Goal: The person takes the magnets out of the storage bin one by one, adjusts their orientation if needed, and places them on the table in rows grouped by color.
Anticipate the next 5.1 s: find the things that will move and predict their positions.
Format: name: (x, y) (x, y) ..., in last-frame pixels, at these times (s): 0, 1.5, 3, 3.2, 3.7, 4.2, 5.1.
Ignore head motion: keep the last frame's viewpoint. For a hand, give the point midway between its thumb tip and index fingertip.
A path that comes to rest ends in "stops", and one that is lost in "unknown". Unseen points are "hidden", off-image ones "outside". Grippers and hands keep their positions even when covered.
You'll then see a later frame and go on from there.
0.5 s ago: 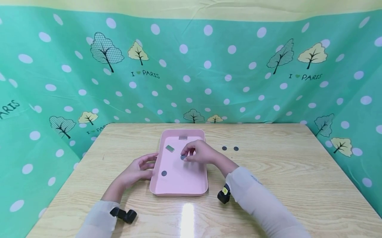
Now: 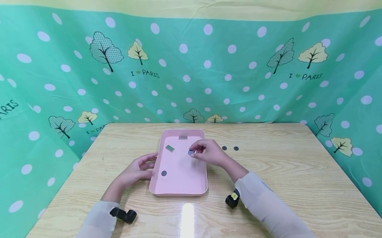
round dark magnet: (190, 153) (220, 150) (248, 146) (249, 146) (249, 146) (249, 148) (248, 149)
right hand: (188, 155) (218, 152) (248, 147) stops

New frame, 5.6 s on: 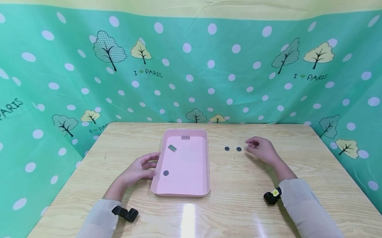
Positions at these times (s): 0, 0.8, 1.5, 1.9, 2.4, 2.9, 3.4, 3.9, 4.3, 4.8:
right hand: (245, 146) (226, 147) (211, 149) (202, 149) (190, 154) (179, 156) (169, 160) (165, 165) (165, 169) (163, 174)

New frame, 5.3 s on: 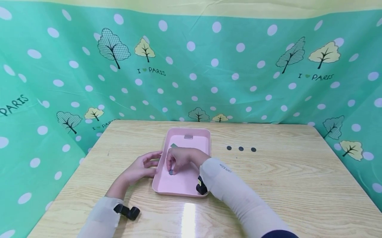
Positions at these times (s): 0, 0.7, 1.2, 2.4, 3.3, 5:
round dark magnet: (171, 173) (172, 170) (175, 162) (197, 153) (217, 149) (260, 143)
right hand: (168, 173) (170, 171) (173, 163) (195, 154) (216, 150) (259, 144)

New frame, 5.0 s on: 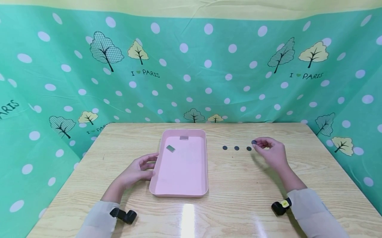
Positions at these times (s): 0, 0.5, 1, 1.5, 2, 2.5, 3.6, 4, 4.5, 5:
round dark magnet: (254, 142) (261, 141) (262, 145) (263, 149) (263, 149) hidden hidden (262, 149) stops
right hand: (254, 143) (261, 143) (263, 147) (263, 150) (263, 150) (260, 145) (231, 143) (221, 143) (207, 140) (192, 138)

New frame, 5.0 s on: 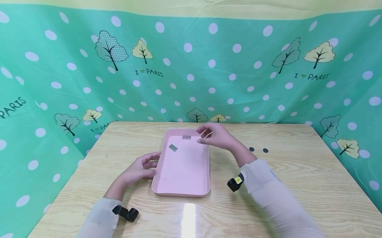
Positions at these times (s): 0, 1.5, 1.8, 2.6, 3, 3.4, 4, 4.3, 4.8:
rectangular silver magnet: (173, 147) (173, 147) (172, 148) (173, 152) (176, 155) (176, 159) (176, 162) (178, 161) (177, 156)
right hand: (195, 138) (173, 148) (171, 149) (173, 152) (176, 155) (176, 160) (177, 161) (178, 160) (178, 156)

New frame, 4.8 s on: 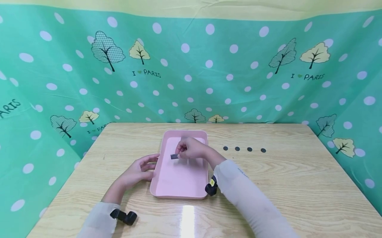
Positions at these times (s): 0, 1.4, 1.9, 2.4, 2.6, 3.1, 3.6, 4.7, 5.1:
rectangular silver magnet: (175, 157) (200, 154) (211, 157) (219, 164) (220, 167) stops
right hand: (176, 157) (202, 155) (212, 158) (220, 165) (221, 167) (222, 169) (222, 169) (211, 156) (199, 149)

